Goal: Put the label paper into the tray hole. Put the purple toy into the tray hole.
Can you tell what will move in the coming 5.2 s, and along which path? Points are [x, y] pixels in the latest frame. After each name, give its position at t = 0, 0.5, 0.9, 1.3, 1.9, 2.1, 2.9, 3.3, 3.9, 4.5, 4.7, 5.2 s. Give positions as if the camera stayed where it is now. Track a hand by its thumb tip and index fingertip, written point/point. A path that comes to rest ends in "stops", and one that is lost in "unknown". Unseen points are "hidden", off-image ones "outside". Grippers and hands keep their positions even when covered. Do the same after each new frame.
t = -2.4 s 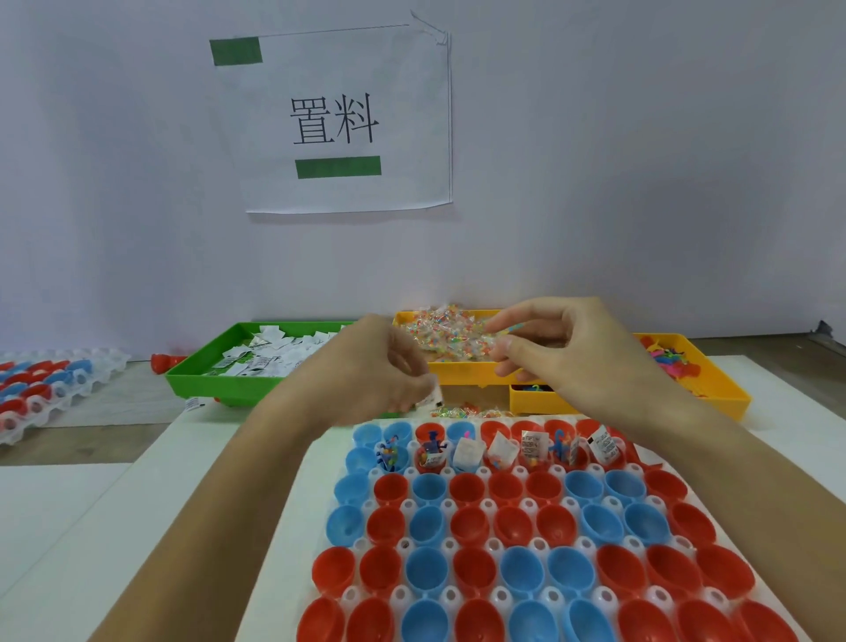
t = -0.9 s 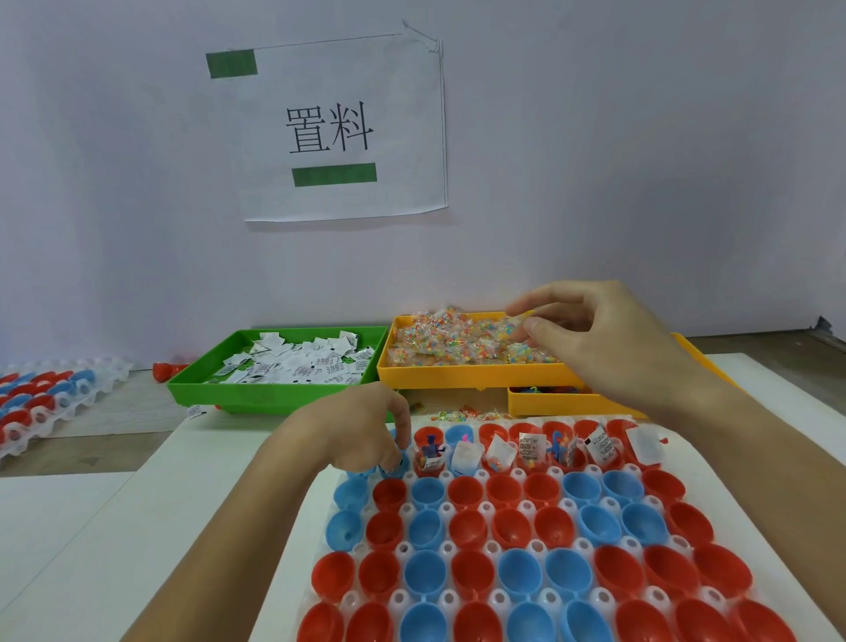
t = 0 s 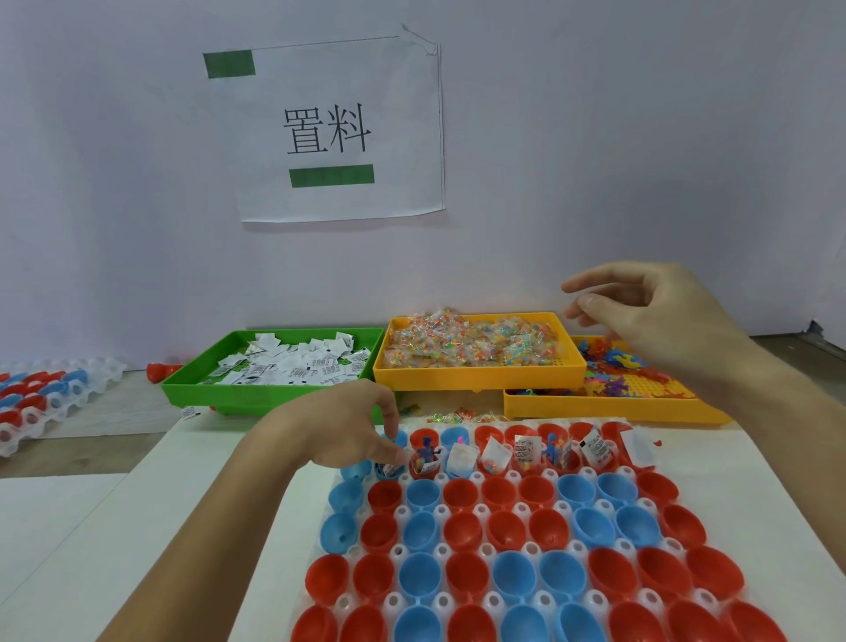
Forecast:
purple toy figure: hidden hidden hidden hidden hidden hidden [498, 363] [443, 393] [356, 455] stops
left hand: [412, 449]/[401, 431] [418, 370]/[409, 380] [431, 351]/[426, 360] [443, 349]/[442, 358] [451, 356]/[450, 364] [451, 358]/[450, 367] [491, 365]/[488, 360] [433, 381]/[437, 386] [359, 434]/[364, 440] [336, 366]/[338, 370] [327, 359]/[336, 356] [339, 357]/[340, 351]
right hand: [579, 291]/[559, 285] [633, 367]/[607, 377] [628, 387]/[624, 407] [617, 366]/[617, 362] [610, 377]/[629, 417] [619, 378]/[642, 418] [499, 361]/[493, 334] [496, 346]/[486, 327] [509, 336]/[493, 310] [515, 329]/[500, 304] [517, 326]/[498, 303] [521, 323]/[504, 298]

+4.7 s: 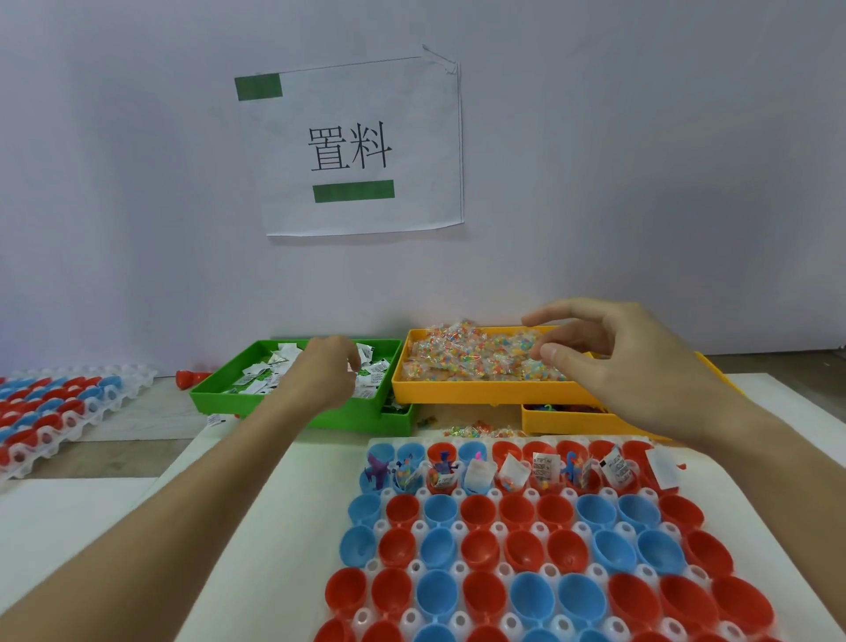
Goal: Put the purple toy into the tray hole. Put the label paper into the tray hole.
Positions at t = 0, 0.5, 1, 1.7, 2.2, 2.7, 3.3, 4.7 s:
white label paper: hidden hidden [354, 359] [374, 415] [372, 453] [373, 472] stops
left hand: [347, 371]/[356, 368] [359, 368]/[360, 362] [359, 356]/[352, 356] [385, 409]/[381, 406] [374, 451]/[369, 445] [383, 464]/[371, 459] [380, 475]/[369, 453] [482, 334]/[489, 325]
right hand: [536, 345]/[517, 321] [540, 342]/[523, 316] [545, 342]/[528, 318] [539, 347]/[521, 325] [539, 347]/[522, 322] [541, 346]/[523, 321] [546, 345]/[529, 321] [514, 342]/[500, 334]

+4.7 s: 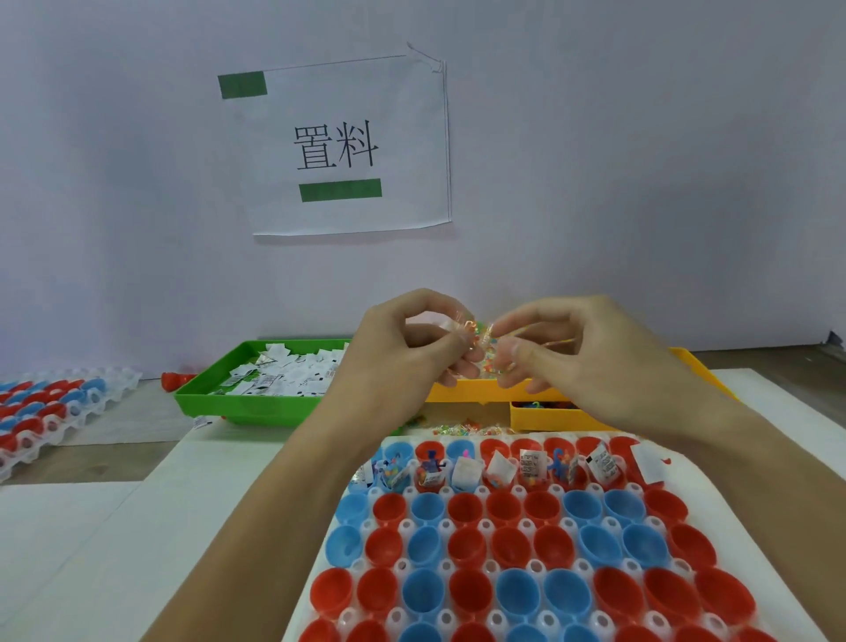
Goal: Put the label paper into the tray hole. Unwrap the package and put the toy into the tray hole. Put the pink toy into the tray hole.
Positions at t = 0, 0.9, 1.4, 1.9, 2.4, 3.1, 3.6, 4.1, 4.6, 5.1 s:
clear packet of colorful beads: [480, 343] [482, 345] [466, 364] hidden hidden hidden [359, 481] stops
left hand: [467, 331]/[474, 322] [473, 339]/[485, 342] [472, 375]/[478, 358] [384, 438]/[382, 425] [376, 446]/[372, 434] [375, 482]/[356, 462] [378, 453]/[347, 450] [372, 461]/[355, 444] [466, 360]/[450, 385] [500, 366]/[483, 396]
right hand: [499, 338]/[485, 330] [487, 333]/[478, 340] [469, 357]/[457, 366] [496, 443]/[454, 439] [499, 442]/[455, 453] [485, 419]/[447, 420] [493, 412]/[460, 416] [509, 403]/[472, 404] [694, 375]/[657, 373] [645, 399]/[650, 427]

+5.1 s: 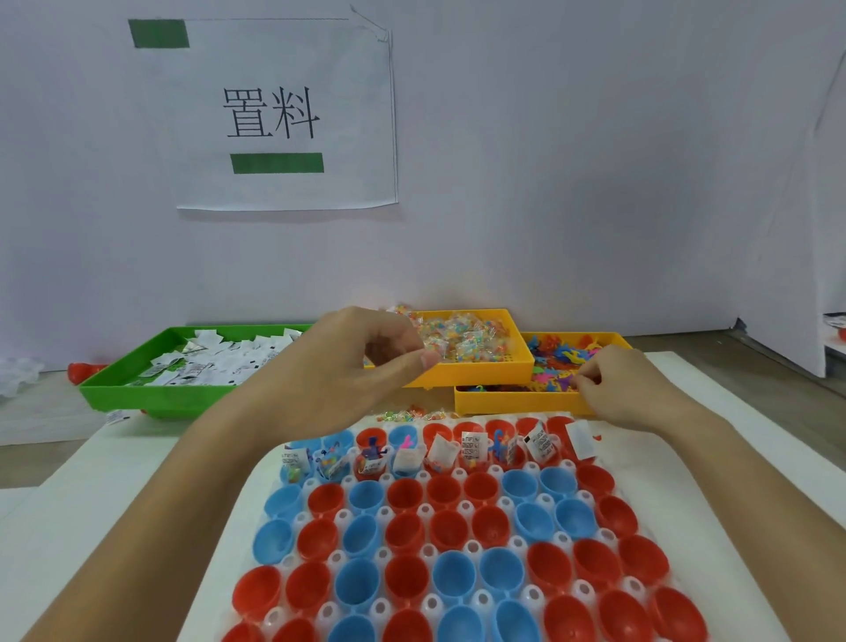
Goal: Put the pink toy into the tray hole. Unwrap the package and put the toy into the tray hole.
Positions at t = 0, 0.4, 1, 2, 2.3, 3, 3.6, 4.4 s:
reddish-pink toy figure: hidden [582, 364] [600, 357] [608, 480] hidden hidden hidden hidden
clear packet of colorful beads: hidden hidden hidden hidden hidden hidden [516, 340] [585, 449]
left hand: [439, 348]/[422, 379] [443, 353]/[425, 382] [515, 366]/[521, 379] [243, 448]/[285, 453] [250, 450]/[288, 455] [456, 338]/[457, 334] [512, 311]/[512, 328] [579, 433]/[575, 427]
right hand: [581, 381]/[585, 407] [587, 354]/[578, 348] [607, 339]/[592, 332] [601, 479]/[596, 480] [604, 478]/[595, 475] [604, 475]/[597, 470] [622, 430]/[605, 418] [593, 444]/[597, 438]

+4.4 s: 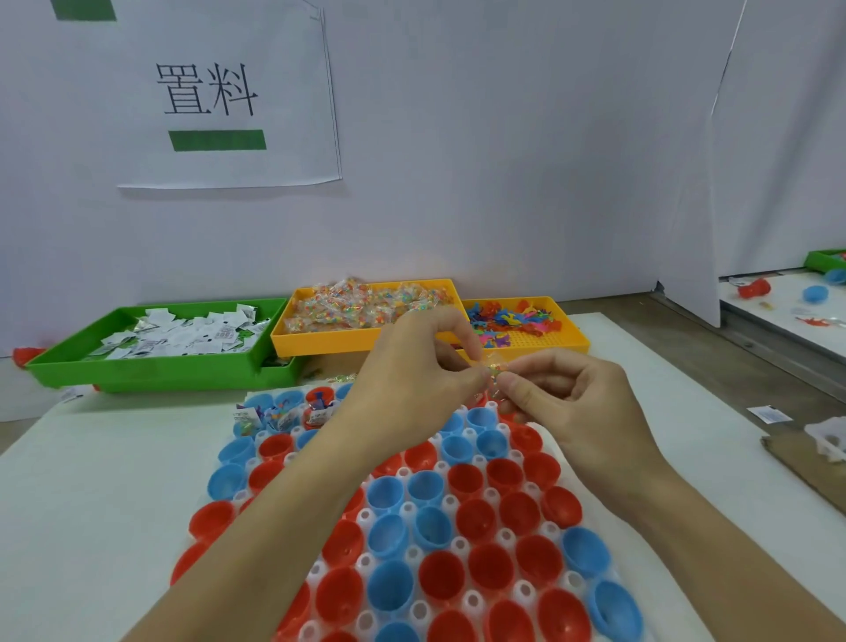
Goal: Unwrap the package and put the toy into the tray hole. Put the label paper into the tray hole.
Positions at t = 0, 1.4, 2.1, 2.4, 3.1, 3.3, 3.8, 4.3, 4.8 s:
clear packet of colorful beads: [490, 381] [503, 397] [523, 434] stops
white label paper: hidden hidden hidden hidden hidden [251, 317] [273, 271] [496, 371] [489, 380]
left hand: [487, 370]/[482, 364] [515, 408]/[498, 391] [349, 283]/[346, 298] [314, 283]/[317, 294] [250, 329]/[246, 331] [241, 338]/[251, 337] [275, 261]/[272, 282] [482, 363]/[499, 392] [489, 373]/[487, 372]
right hand: [499, 378]/[502, 373] [513, 389]/[506, 386] [531, 420]/[515, 426] [523, 427]/[507, 425] [516, 426]/[505, 415] [519, 426]/[510, 420] [523, 396]/[511, 387] [502, 383]/[482, 364] [501, 380]/[486, 373]

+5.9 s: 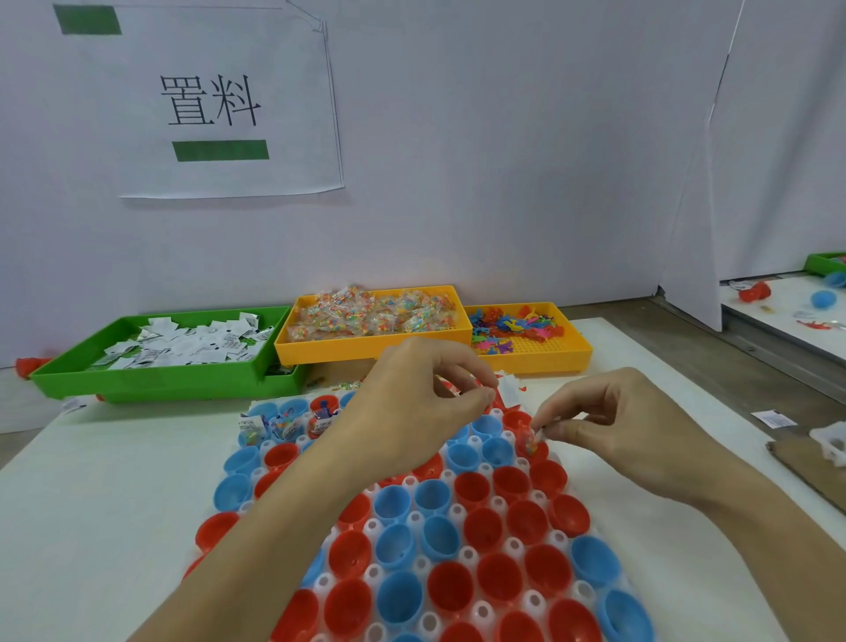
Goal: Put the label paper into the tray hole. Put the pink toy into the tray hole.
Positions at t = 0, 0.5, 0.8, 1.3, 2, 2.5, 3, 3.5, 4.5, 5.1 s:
pink toy figure: hidden hidden hidden hidden hidden hidden [509, 334] [513, 377] [499, 453] [501, 449]
left hand: [490, 385]/[501, 386] [483, 374]/[496, 376] [482, 370]/[493, 371] [469, 357]/[482, 360] [197, 416]/[232, 419] [202, 419]/[241, 422] [201, 419]/[239, 423] [203, 425]/[242, 426] [206, 422]/[247, 424] [246, 357]/[264, 357]
right hand: [536, 427]/[527, 431] [543, 429]/[526, 440] [537, 434]/[522, 423] [535, 433]/[526, 436] [555, 373]/[535, 366] [498, 335]/[511, 339] [504, 334]/[507, 337] [522, 362]/[503, 362] [492, 429]/[475, 426] [503, 400]/[485, 396]

